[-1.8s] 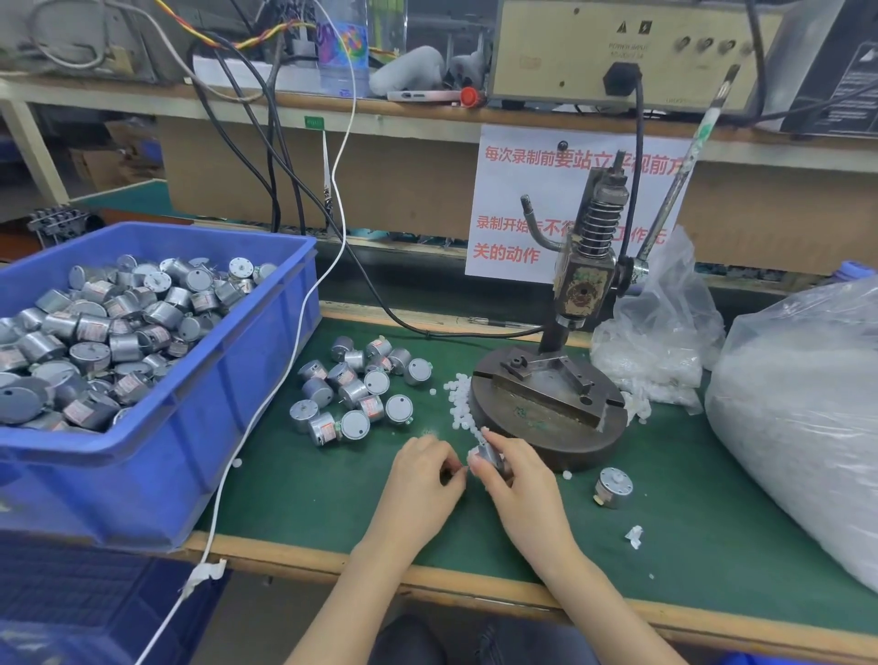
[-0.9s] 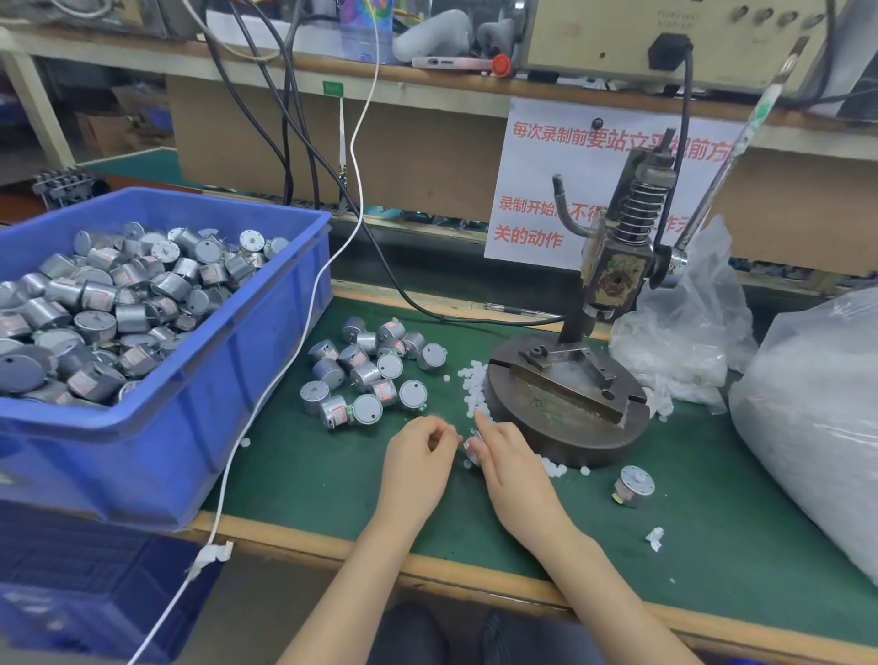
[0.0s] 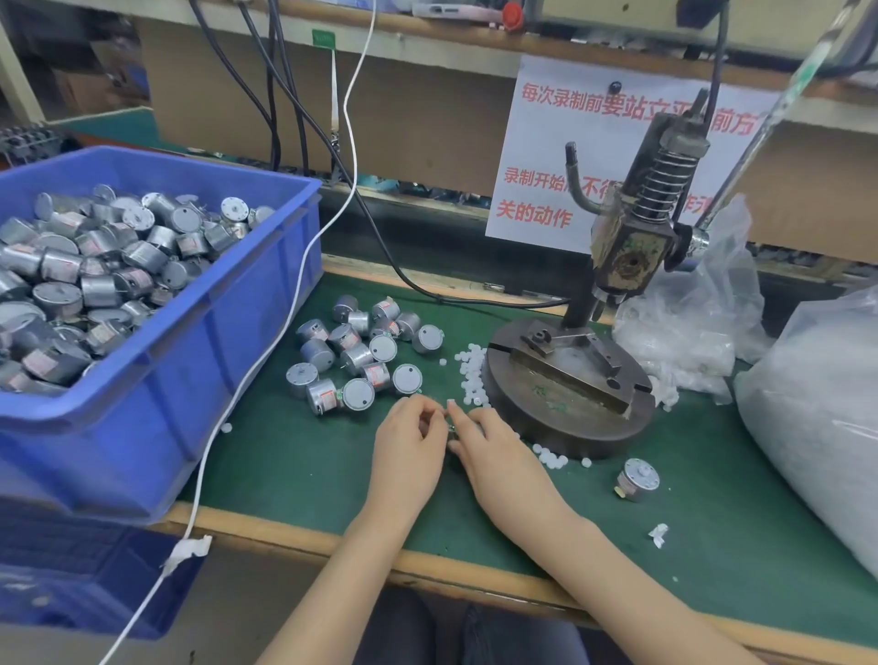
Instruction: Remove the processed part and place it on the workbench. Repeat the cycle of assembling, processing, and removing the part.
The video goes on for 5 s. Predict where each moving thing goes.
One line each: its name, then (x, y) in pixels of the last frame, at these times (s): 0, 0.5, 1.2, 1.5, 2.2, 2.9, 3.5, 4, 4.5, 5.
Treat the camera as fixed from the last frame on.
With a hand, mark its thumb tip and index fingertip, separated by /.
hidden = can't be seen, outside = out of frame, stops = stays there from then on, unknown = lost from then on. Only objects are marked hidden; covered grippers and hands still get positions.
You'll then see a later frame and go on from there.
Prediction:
small silver motor: (453, 429) (487, 458) (577, 346) (583, 343) (583, 348) (583, 348) (580, 342) (602, 414) (639, 470) (682, 484)
metal press lever: (778, 112) (778, 112) (778, 112) (778, 112) (779, 116) (851, 193) (784, 111) stops
left hand: (433, 412)/(444, 418) (443, 420)/(454, 429) (442, 420)/(455, 425) (441, 420)/(456, 426) (437, 420)/(455, 426) (437, 421)/(455, 426) (436, 421)/(453, 425) (434, 419)/(451, 421) (407, 404)/(415, 392) (432, 392)/(401, 349)
right hand: (443, 434)/(445, 384) (472, 452)/(479, 427) (566, 346)/(574, 328) (564, 344)/(582, 329) (729, 166)/(756, 133) (823, 184)/(854, 167) (559, 334)/(576, 328) (571, 415)/(583, 393) (618, 494)/(633, 469) (532, 433)/(531, 422)

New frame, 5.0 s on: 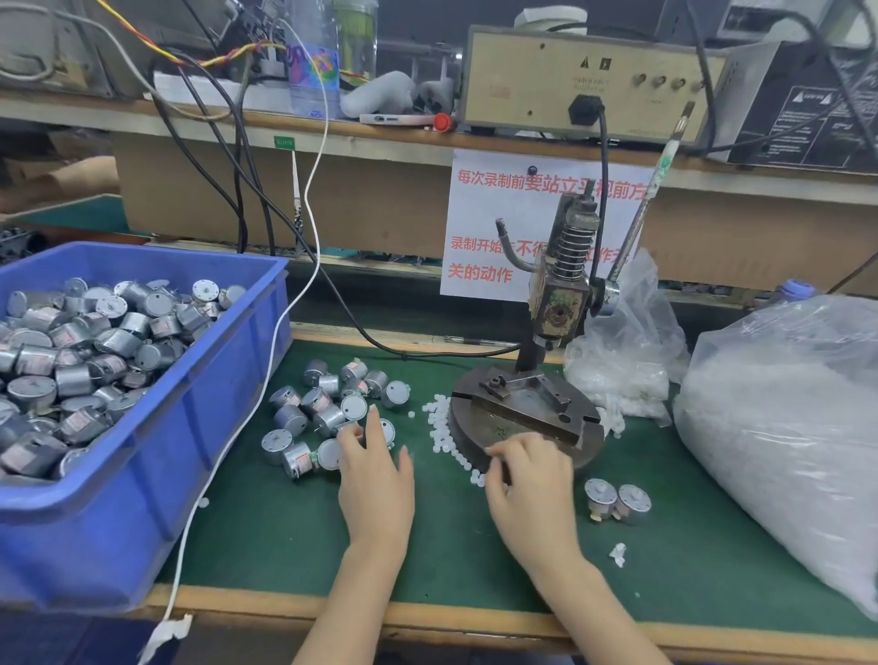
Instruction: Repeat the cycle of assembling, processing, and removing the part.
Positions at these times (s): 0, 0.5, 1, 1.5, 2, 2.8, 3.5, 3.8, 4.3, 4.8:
small silver motor: (384, 433) (403, 440) (476, 472) (523, 448) (510, 453) (460, 479) (431, 472) (423, 476) (431, 479) (439, 483)
left hand: (402, 444)/(370, 406) (416, 451)/(396, 425) (463, 491)/(472, 447) (483, 487)/(488, 468) (474, 476)/(465, 475) (433, 458)/(423, 468) (410, 450)/(411, 461) (406, 450)/(410, 461) stops
right hand: (497, 472)/(494, 462) (452, 476)/(443, 459) (456, 472)/(465, 436) (517, 441)/(528, 422) (511, 446)/(513, 417) (461, 465)/(451, 440) (428, 452)/(428, 423) (420, 460)/(424, 421) (410, 460)/(403, 423) (442, 488)/(425, 463)

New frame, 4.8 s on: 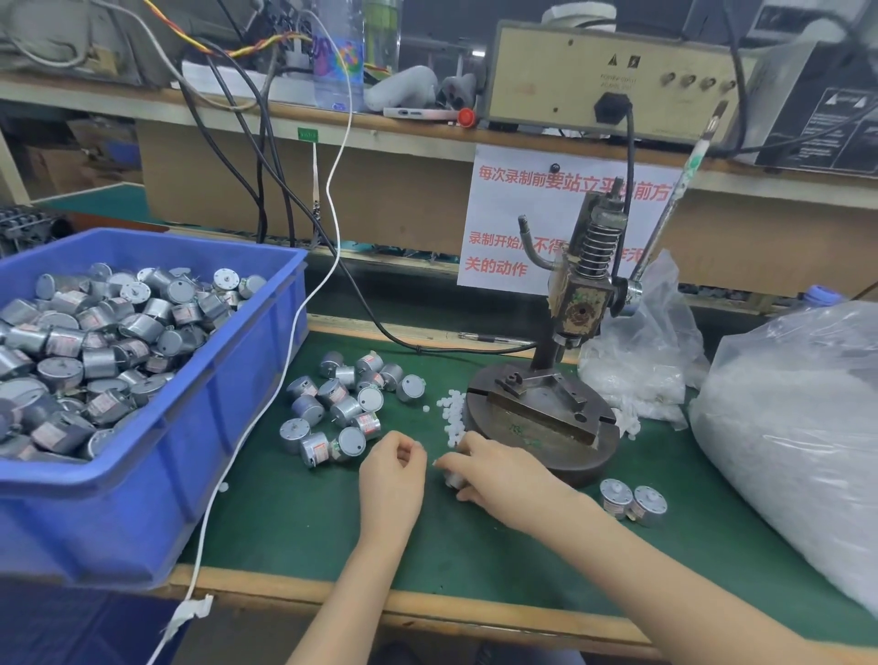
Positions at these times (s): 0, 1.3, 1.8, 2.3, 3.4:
small silver motor: (454, 477) (549, 386) stops
right hand: (457, 482)/(440, 456) (538, 385)/(556, 364) (615, 350)/(625, 322) (693, 184)/(692, 162) (528, 385)/(553, 370)

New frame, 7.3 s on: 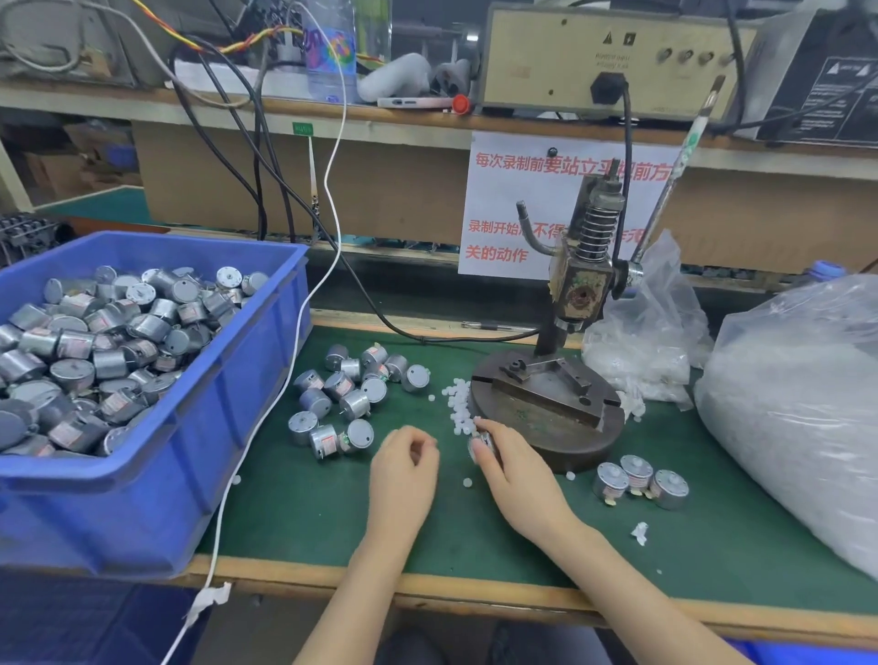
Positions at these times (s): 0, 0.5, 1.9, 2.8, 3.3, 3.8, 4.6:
small silver motor: (481, 444) (475, 459) (486, 480) (548, 371) (557, 370) stops
right hand: (473, 438)/(470, 417) (467, 453)/(465, 422) (478, 466)/(489, 459) (535, 371)/(549, 359) (540, 365)/(582, 356) (649, 174)/(662, 169) (687, 280)/(709, 253)

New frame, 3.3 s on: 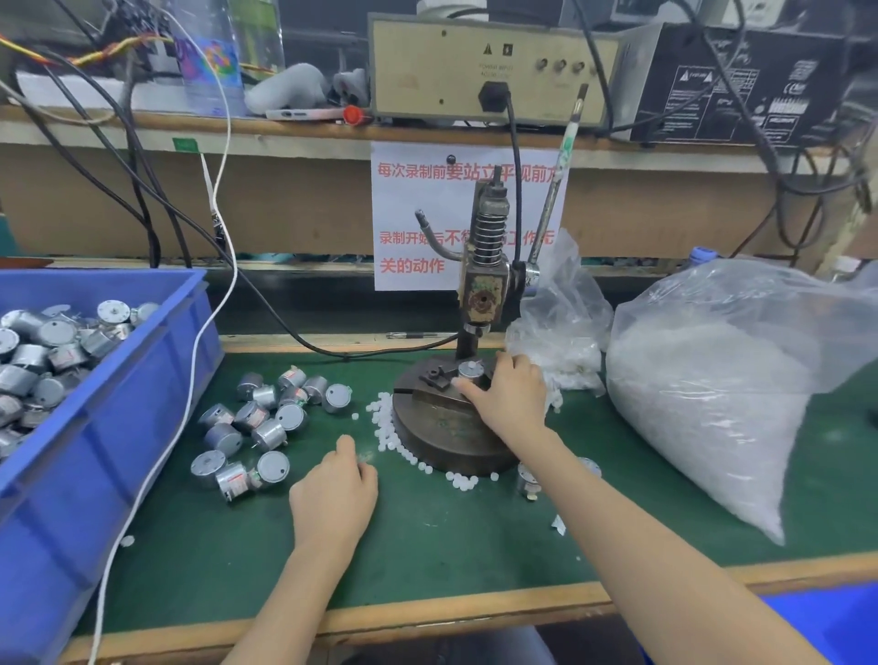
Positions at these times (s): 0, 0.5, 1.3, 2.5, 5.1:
small silver motor: (471, 374) (470, 377) (470, 377) (509, 481) (517, 474)
small silver motor: (272, 468) (272, 468) (272, 468) (272, 468) (421, 439)
left hand: (356, 458)/(349, 463) (356, 459)/(351, 467) (354, 460)/(348, 468) (384, 464)/(380, 469) (397, 461)/(386, 467)
right hand: (458, 370)/(499, 356) (531, 178)/(546, 173) (572, 277)/(588, 250) (498, 497)/(499, 462) (419, 427)/(410, 403)

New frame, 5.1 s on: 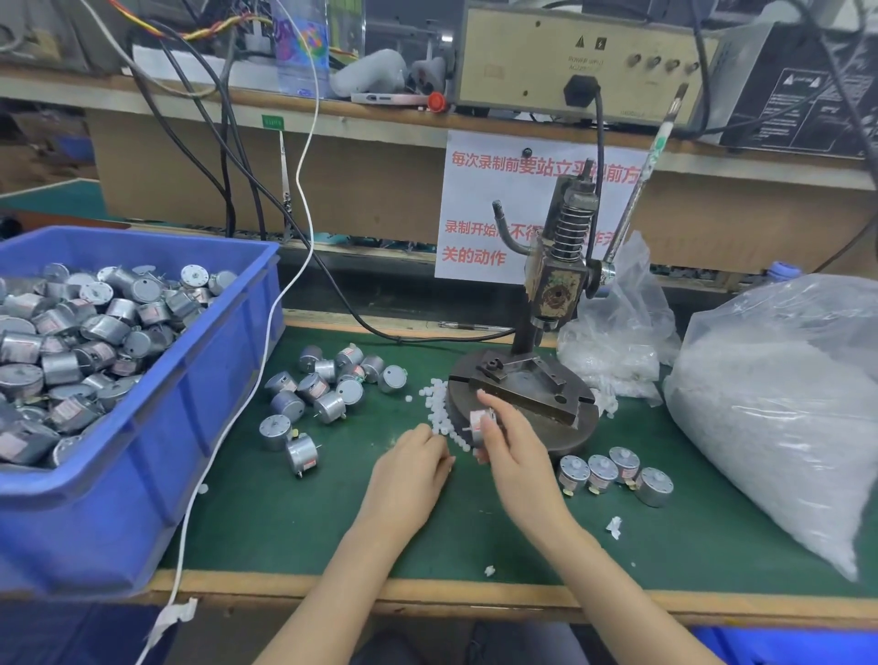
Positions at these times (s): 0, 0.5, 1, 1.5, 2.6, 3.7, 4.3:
small silver motor: (481, 426) (456, 457) (451, 456) (443, 454) (451, 459) (507, 415) (528, 370)
left hand: (452, 447)/(439, 451) (428, 435)/(423, 448) (429, 435)/(422, 445) (417, 431)/(416, 442) stops
right hand: (481, 414)/(472, 391) (451, 447)/(448, 411) (448, 450)/(448, 407) (435, 454)/(436, 410) (439, 452)/(443, 434) (495, 417)/(500, 388) (523, 368)/(530, 350)

